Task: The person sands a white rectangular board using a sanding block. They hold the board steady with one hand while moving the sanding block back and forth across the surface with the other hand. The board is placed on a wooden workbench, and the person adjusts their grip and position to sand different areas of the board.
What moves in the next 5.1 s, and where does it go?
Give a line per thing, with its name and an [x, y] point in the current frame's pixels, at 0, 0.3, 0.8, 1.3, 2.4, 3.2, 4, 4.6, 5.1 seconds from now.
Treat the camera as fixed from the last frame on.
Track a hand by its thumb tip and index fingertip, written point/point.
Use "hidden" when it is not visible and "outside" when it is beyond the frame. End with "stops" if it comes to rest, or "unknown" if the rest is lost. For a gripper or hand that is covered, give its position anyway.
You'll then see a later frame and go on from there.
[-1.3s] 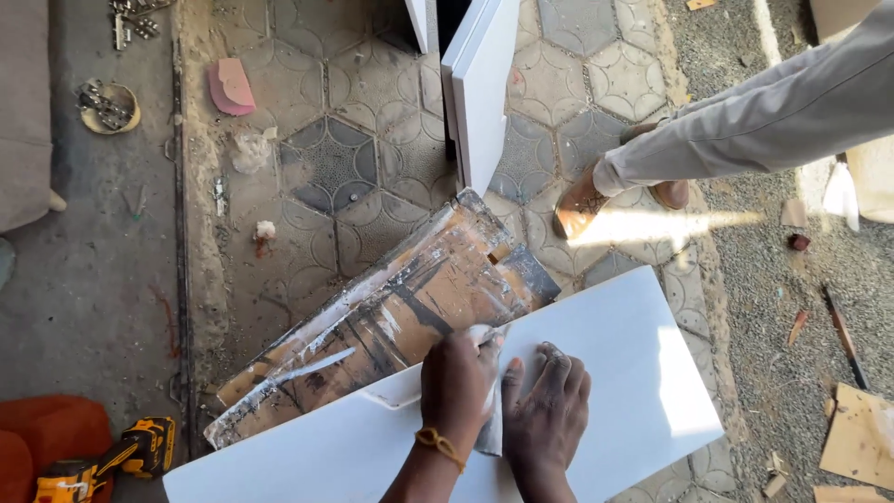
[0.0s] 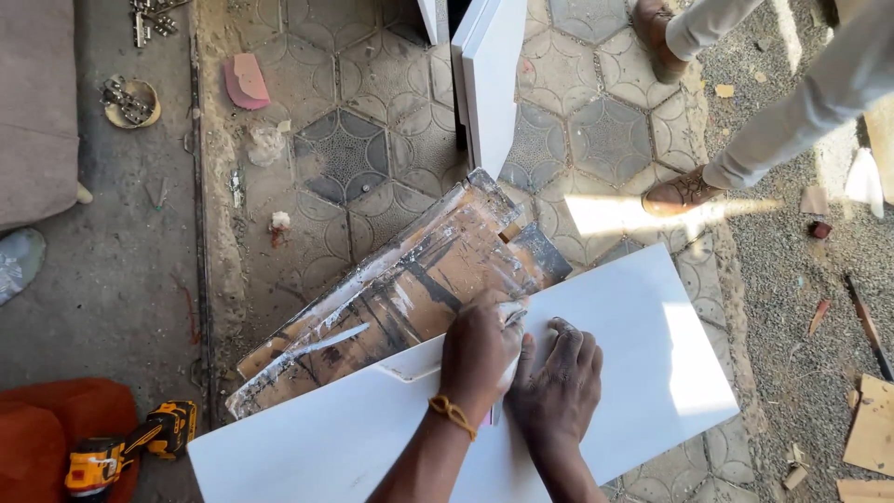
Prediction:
gray and pink sanding block: [503, 374] [497, 374] [486, 370] [495, 360] [497, 376] [496, 353] [390, 492] [426, 439] [391, 499]
left hand: [506, 326]/[515, 308] [505, 309]/[512, 290] [511, 321]/[483, 294] [514, 295]/[507, 284] [506, 304]/[495, 323] [514, 281]/[506, 293] [357, 425]/[372, 434] [338, 483]/[222, 484] [374, 472]/[207, 485]
right hand: [529, 340]/[555, 328] [528, 339]/[552, 329] [529, 340]/[553, 326] [530, 339]/[555, 327] [527, 343]/[552, 331] [524, 343]/[550, 329] [439, 382]/[440, 366] [456, 490]/[432, 431] [387, 478]/[393, 468]

